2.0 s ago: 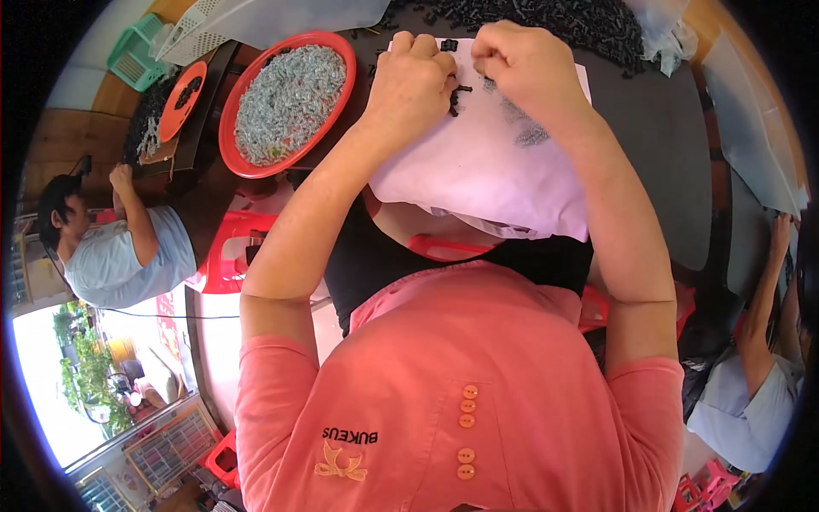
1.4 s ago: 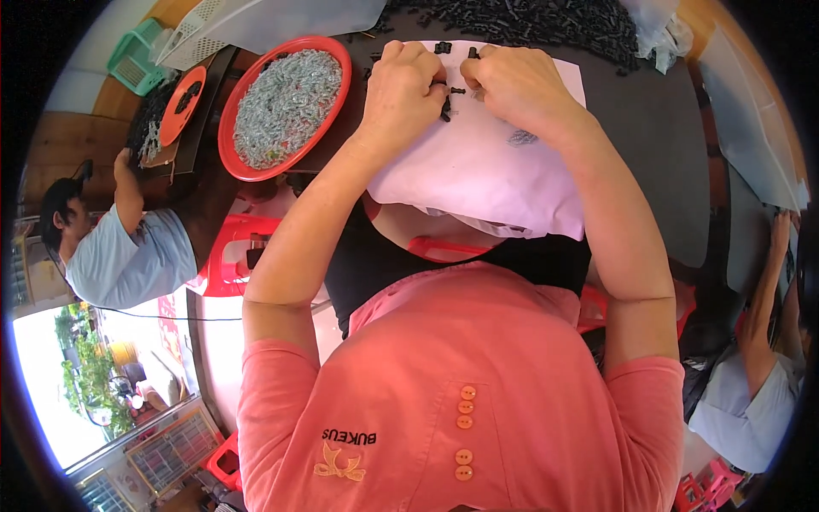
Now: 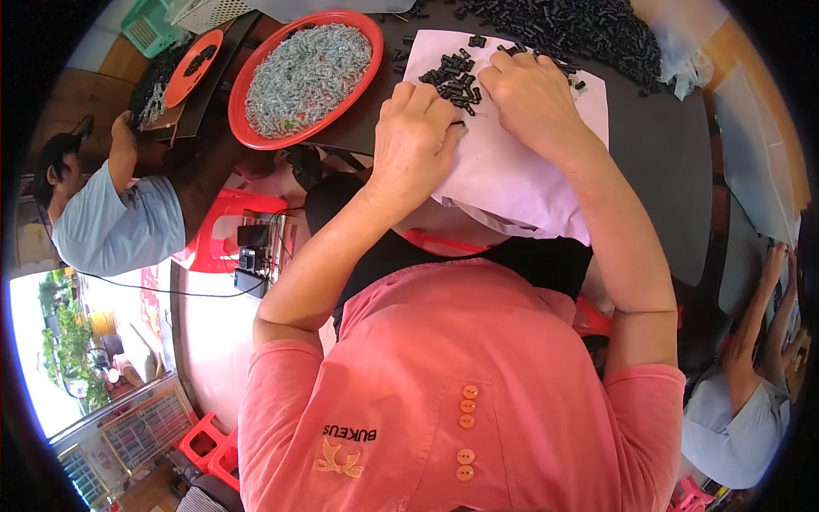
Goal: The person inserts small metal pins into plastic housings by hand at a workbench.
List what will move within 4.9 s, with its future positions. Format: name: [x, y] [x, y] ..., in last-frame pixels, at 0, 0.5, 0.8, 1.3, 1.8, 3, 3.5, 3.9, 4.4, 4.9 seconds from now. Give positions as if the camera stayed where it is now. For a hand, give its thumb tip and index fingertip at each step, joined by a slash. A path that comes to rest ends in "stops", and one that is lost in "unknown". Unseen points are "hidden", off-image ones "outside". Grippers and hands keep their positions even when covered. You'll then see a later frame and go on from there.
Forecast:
small black plastic housing: [457, 123] [464, 108] [470, 98] [464, 94] [447, 97] [445, 102] [452, 102] stops
small black plastic insert: hidden hidden hidden hidden [485, 76] [481, 90] [457, 100] stops
left hand: [457, 129]/[456, 117] [457, 122]/[454, 112] [467, 105]/[471, 96] [461, 97]/[462, 93] [440, 101]/[445, 96] [443, 106]/[446, 97] [449, 110]/[449, 100] [452, 114]/[452, 104] [456, 118]/[455, 107] [457, 121]/[454, 113]
right hand: [507, 89]/[497, 84] [489, 87]/[487, 81] [472, 80]/[467, 76] [472, 86]/[467, 83] [503, 66]/[498, 60] [499, 92]/[488, 87] [469, 101]/[463, 97] [468, 98]/[459, 92] [475, 101]/[459, 93] [455, 125]/[445, 110]

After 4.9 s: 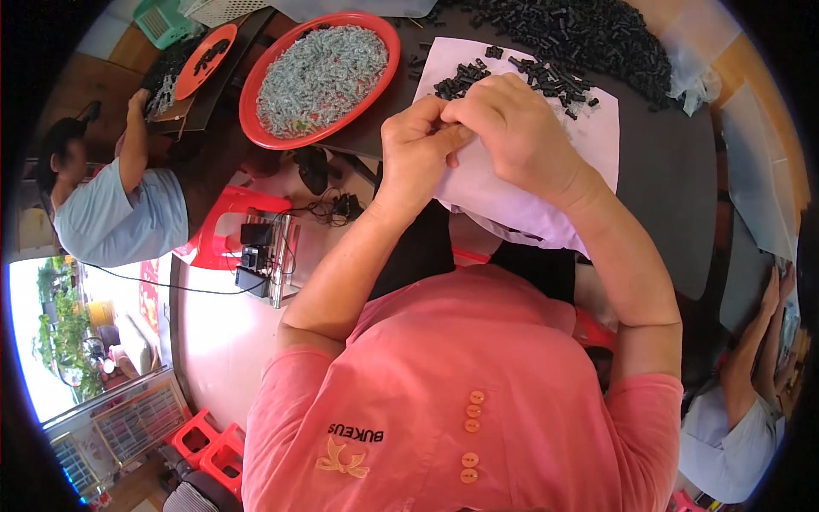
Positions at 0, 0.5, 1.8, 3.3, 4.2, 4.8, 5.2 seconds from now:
left hand: [470, 130]/[468, 122] [463, 122]/[463, 116] [480, 103]/[486, 117] [521, 117]/[524, 109] [491, 79]/[483, 78] [493, 86]/[494, 78] [492, 87]/[488, 83]
right hand: [469, 134]/[460, 119] [481, 113]/[475, 97] [479, 124]/[500, 121] [539, 47]/[544, 40] [516, 65]/[522, 71] [505, 68]/[505, 96] [496, 80]/[512, 103]

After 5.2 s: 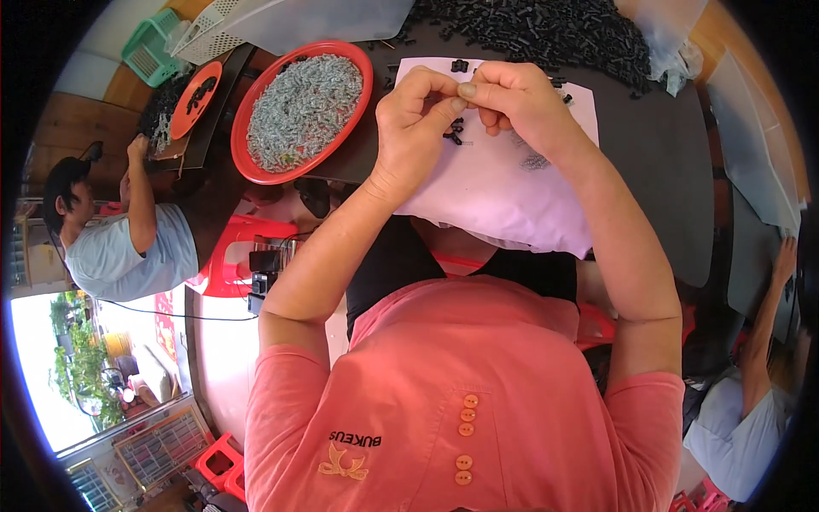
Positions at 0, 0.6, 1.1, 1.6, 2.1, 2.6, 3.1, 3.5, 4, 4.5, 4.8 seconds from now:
left hand: [462, 99]/[458, 96] [464, 108]/[459, 85] [464, 111]/[458, 84] [464, 114]/[458, 87] [463, 111]/[456, 87] [465, 115]/[459, 93] [461, 115]/[456, 93] stops
right hand: [464, 91]/[485, 112] [465, 101]/[481, 120] [459, 100]/[477, 117] [462, 100]/[484, 117] [456, 105]/[473, 113] [460, 101]/[483, 112] [459, 101]/[481, 110] [460, 103]/[480, 107] stops

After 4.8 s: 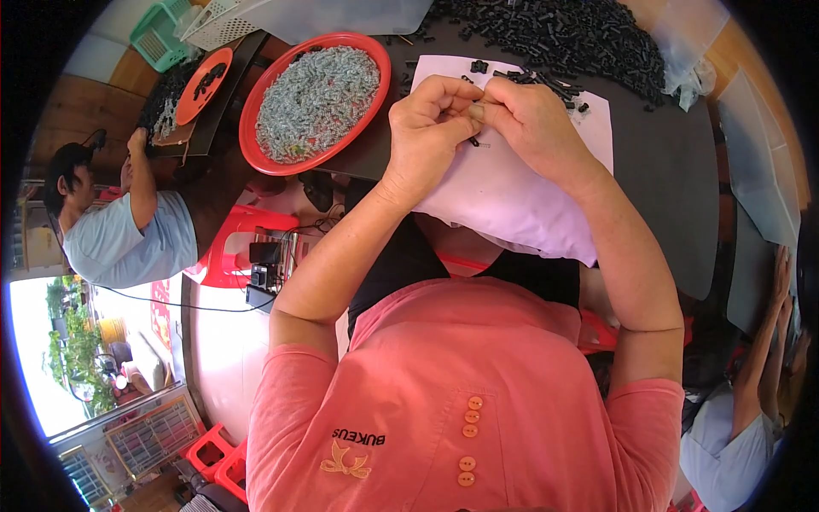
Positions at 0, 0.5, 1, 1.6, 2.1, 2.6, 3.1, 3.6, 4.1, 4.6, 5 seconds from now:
left hand: [476, 120]/[476, 96] [476, 121]/[475, 97] [474, 122]/[475, 98] [469, 117]/[466, 92] [464, 111]/[457, 85] [464, 110]/[458, 85] [462, 106]/[456, 85] [462, 107]/[456, 86] [424, 105]/[418, 83] [438, 164]/[447, 151] [447, 153]/[453, 141]
right hand: [476, 109]/[491, 114] [477, 107]/[493, 111] [478, 108]/[493, 112] [482, 104]/[501, 107] [480, 119]/[470, 100] [478, 121]/[479, 109] [474, 117]/[478, 109] [482, 114]/[481, 105] [545, 60]/[534, 50] [510, 167]/[505, 160] [501, 159]/[503, 152]

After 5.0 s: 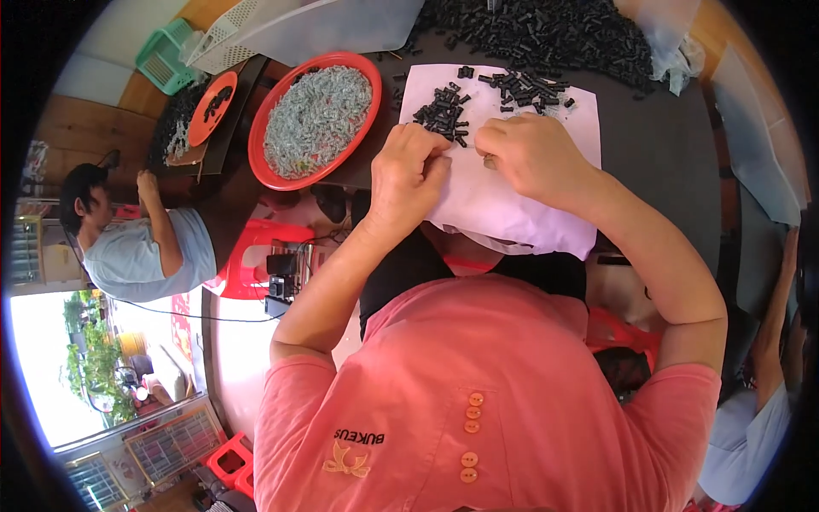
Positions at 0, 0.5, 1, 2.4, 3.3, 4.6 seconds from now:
small black plastic housing: hidden hidden hidden [499, 113] [492, 127] [484, 138]
left hand: [440, 160]/[444, 149] [456, 76]/[477, 58] [485, 98]/[489, 83] [498, 122]/[495, 113] [486, 131]/[485, 121] [484, 149]/[480, 140]
right hand: [490, 161]/[492, 155] [491, 163]/[488, 156] [494, 162]/[489, 155] [518, 114]/[517, 107] [507, 127]/[502, 121] [503, 139]/[505, 131]

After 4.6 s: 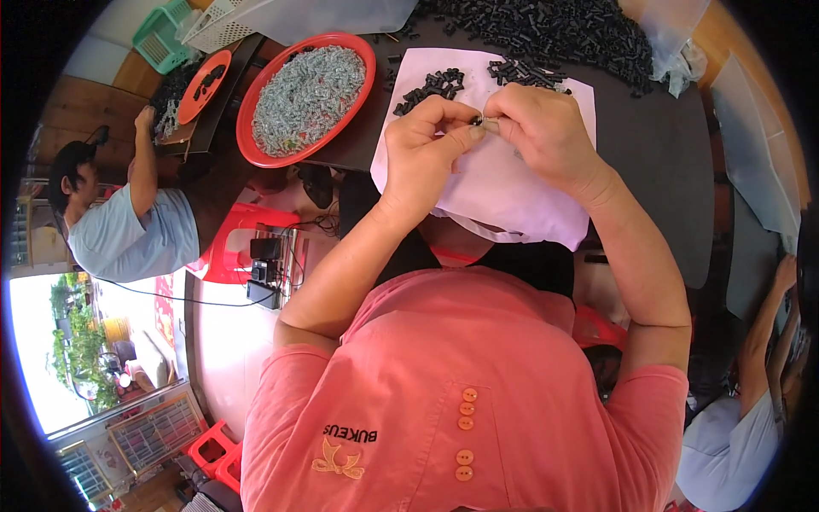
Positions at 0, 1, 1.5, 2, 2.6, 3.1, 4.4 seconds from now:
small black plastic housing: [477, 122] [474, 131] [471, 131] [476, 132] [483, 129] [463, 115] [459, 116]
left hand: [476, 133]/[473, 124] [469, 131]/[474, 127] [469, 137]/[468, 134] [470, 138]/[478, 130] [479, 135]/[485, 124] [458, 120]/[463, 110] [453, 120]/[458, 112]
right hand: [496, 124]/[499, 116] [492, 137]/[475, 122] [526, 97]/[521, 90] [514, 106]/[513, 100] [517, 103]/[508, 95] [469, 105]/[467, 95] [459, 103]/[454, 98]

